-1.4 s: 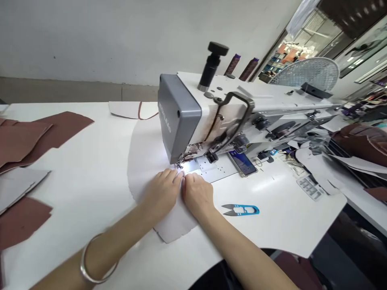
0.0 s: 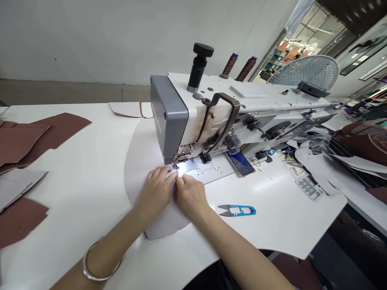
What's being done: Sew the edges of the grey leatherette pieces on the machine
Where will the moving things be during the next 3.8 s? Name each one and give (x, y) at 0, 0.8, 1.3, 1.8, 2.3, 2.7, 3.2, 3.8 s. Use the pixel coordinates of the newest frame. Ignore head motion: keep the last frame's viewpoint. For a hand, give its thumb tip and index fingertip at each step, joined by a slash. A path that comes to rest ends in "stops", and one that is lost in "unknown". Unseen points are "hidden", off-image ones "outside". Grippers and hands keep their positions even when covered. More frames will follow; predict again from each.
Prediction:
grey leatherette piece with brown face: (148, 165) (148, 159) (146, 152) (145, 148) (144, 143) (144, 140) stops
left hand: (167, 181)/(177, 175) (168, 178)/(176, 173) (168, 178)/(175, 173) (166, 179)/(174, 173) (170, 181)/(174, 180) (165, 178)/(172, 171) (163, 175)/(170, 167) (166, 177)/(170, 171)
right hand: (181, 184)/(179, 186) (181, 182)/(177, 182) (181, 183)/(177, 183) (182, 183)/(178, 184) (179, 183)/(177, 183) (180, 180)/(176, 175) stops

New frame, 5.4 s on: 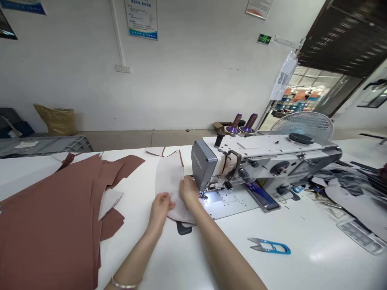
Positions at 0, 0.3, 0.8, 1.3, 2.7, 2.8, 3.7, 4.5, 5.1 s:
grey leatherette piece with brown face: (171, 181) (161, 185) (157, 186) (157, 185) (160, 184) (160, 183) (162, 183) (162, 184) (162, 170)
left hand: (169, 194)/(170, 195) (170, 184)/(164, 182) (141, 192)/(138, 198) (145, 195)/(150, 192) (149, 199)/(150, 202) (152, 197)/(153, 201) (157, 197)/(155, 204) (154, 196)/(153, 203) (143, 196)/(144, 191)
right hand: (183, 182)/(181, 183) (170, 205)/(167, 206) (181, 201)/(175, 198) (168, 204)/(163, 203) (179, 197)/(182, 201) (178, 196)/(179, 202) (175, 200)/(174, 209) (176, 201)/(176, 207) (181, 191)/(179, 195)

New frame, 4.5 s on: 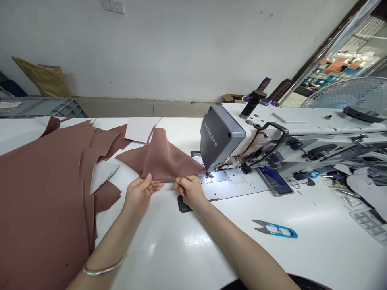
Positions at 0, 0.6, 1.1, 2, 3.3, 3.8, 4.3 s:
grey leatherette piece with brown face: (162, 160) (163, 143) (181, 133) stops
long curved grey leatherette piece: (39, 201) (39, 201) (39, 201) (9, 209) hidden hidden (160, 163)
left hand: (152, 173)/(152, 180) (140, 171)/(142, 165) (151, 176)/(151, 173) (90, 218)/(75, 203) unknown
right hand: (178, 180)/(178, 187) (185, 170)/(182, 173) (167, 193)/(162, 198) (191, 223)/(185, 223) (189, 222)/(183, 221) (189, 221)/(185, 221) (200, 204)/(189, 214)

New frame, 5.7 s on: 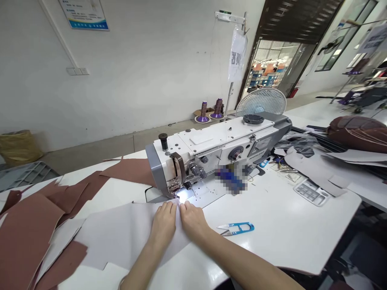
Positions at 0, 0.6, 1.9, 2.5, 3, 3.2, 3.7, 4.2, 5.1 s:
long curved grey leatherette piece: (124, 234) (124, 235) (121, 233) (119, 233) (120, 230) (120, 225) (120, 210) (120, 196) (121, 191)
right hand: (186, 212)/(183, 212) (186, 212)/(181, 210) (182, 209)/(178, 205) (182, 209)/(178, 208) (180, 209)/(178, 209) (181, 208)/(179, 209) (182, 206)/(180, 205) (183, 209)/(181, 210) (182, 212)/(180, 212)

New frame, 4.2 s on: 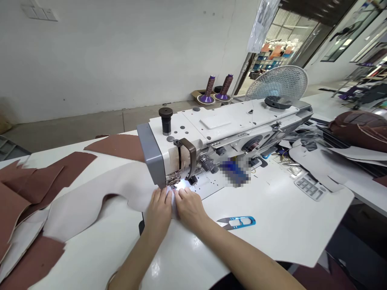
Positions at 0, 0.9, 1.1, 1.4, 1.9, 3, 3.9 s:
long curved grey leatherette piece: (103, 187) (104, 180) (105, 180) (105, 176) (108, 174) (112, 182) (114, 187)
left hand: (169, 202)/(173, 193) (167, 199)/(171, 192) (170, 202)/(174, 195) (167, 200)/(172, 192) (164, 198)/(170, 190) (168, 200)/(166, 190) (161, 200)/(171, 192)
right hand: (180, 201)/(177, 202) (179, 203)/(176, 204) (178, 202)/(176, 202) (180, 204)/(176, 202) (179, 200)/(175, 200) (175, 197)/(175, 197) (175, 192)/(174, 194)

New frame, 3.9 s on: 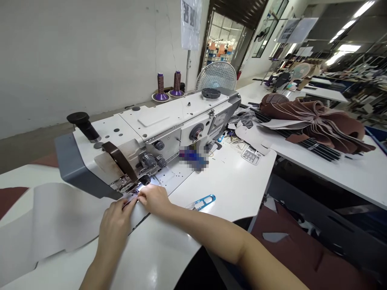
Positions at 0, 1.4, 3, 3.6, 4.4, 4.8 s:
long curved grey leatherette piece: (51, 219) (46, 227) outside (147, 286) (145, 279) (146, 279)
left hand: (124, 211)/(135, 199) (123, 208)/(134, 197) (132, 233)/(141, 222) (131, 211)/(140, 199) stops
right hand: (140, 197)/(139, 199) (145, 201)/(142, 201) (149, 212)/(147, 211) (146, 209)/(144, 209) stops

